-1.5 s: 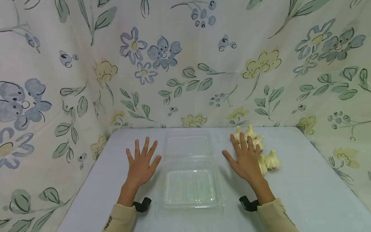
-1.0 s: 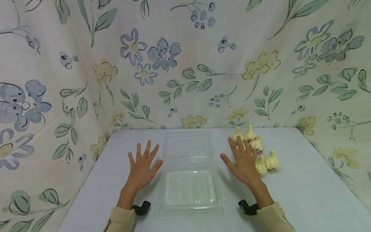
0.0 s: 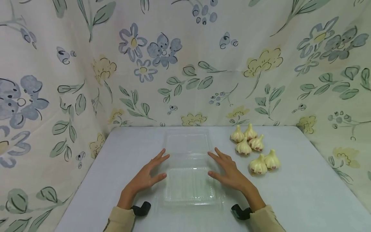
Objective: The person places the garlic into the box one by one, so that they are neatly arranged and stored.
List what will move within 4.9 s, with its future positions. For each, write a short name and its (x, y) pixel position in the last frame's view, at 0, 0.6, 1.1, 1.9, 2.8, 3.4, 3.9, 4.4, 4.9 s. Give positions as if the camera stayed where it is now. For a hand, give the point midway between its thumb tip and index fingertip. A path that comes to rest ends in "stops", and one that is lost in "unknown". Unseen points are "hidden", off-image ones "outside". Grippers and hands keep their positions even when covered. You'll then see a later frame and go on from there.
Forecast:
right hand: (208, 163) (210, 158) (210, 157) (212, 154) (246, 143) (268, 143) (274, 149) (272, 154) (272, 158)

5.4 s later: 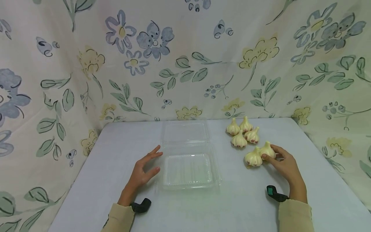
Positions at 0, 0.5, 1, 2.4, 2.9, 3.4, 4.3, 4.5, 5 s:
white garlic bulb: (267, 151) (267, 149) (267, 147) (251, 140) (239, 141) (226, 145) (206, 153) (203, 154) (199, 155)
right hand: (267, 151) (268, 147) (268, 145) (252, 140) (239, 141) (225, 145) (205, 153) (203, 155) (199, 156)

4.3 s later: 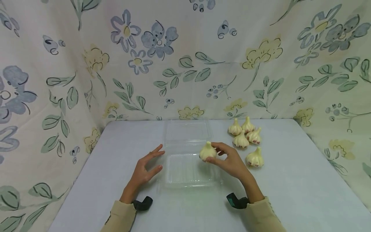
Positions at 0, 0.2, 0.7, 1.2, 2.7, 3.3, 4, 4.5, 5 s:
white garlic bulb: (208, 152) (205, 153) (201, 155) (195, 157) (175, 157) stops
right hand: (207, 153) (205, 154) (201, 155) (194, 158) (173, 158) (172, 158) (172, 158) (175, 156) (193, 152)

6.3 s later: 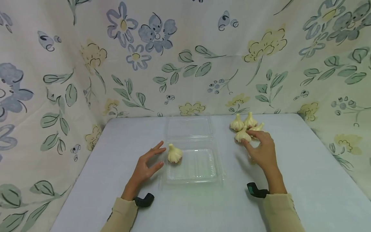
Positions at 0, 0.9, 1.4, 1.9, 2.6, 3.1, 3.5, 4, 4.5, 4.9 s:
white garlic bulb: hidden (257, 155) (256, 154) (251, 151) (250, 152) stops
right hand: (245, 138) (260, 148) (256, 153) (252, 150) (251, 152) stops

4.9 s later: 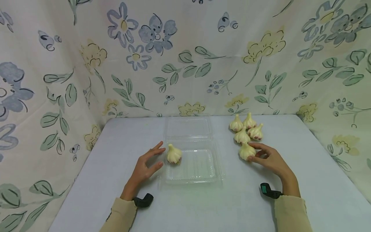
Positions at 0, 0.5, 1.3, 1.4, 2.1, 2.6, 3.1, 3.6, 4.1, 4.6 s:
white garlic bulb: (247, 151) (247, 152) (247, 152) (247, 151) (246, 149) (242, 146) (237, 145) (234, 143) (226, 145) (218, 147)
right hand: (249, 152) (248, 153) (248, 151) (248, 151) (246, 149) (244, 146) (239, 145) (236, 143) (229, 145) (220, 147)

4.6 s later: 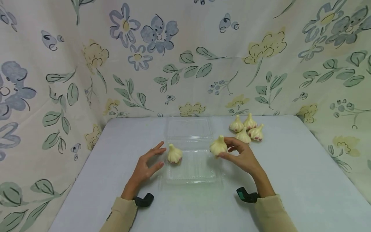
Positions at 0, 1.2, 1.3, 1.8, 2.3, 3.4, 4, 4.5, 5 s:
white garlic bulb: (219, 148) (201, 154) (201, 155) (195, 159) (192, 162) (180, 169) (176, 170) (173, 170) (173, 171)
right hand: (220, 148) (202, 156) (202, 156) (196, 159) (191, 163) (178, 170) (175, 172) stops

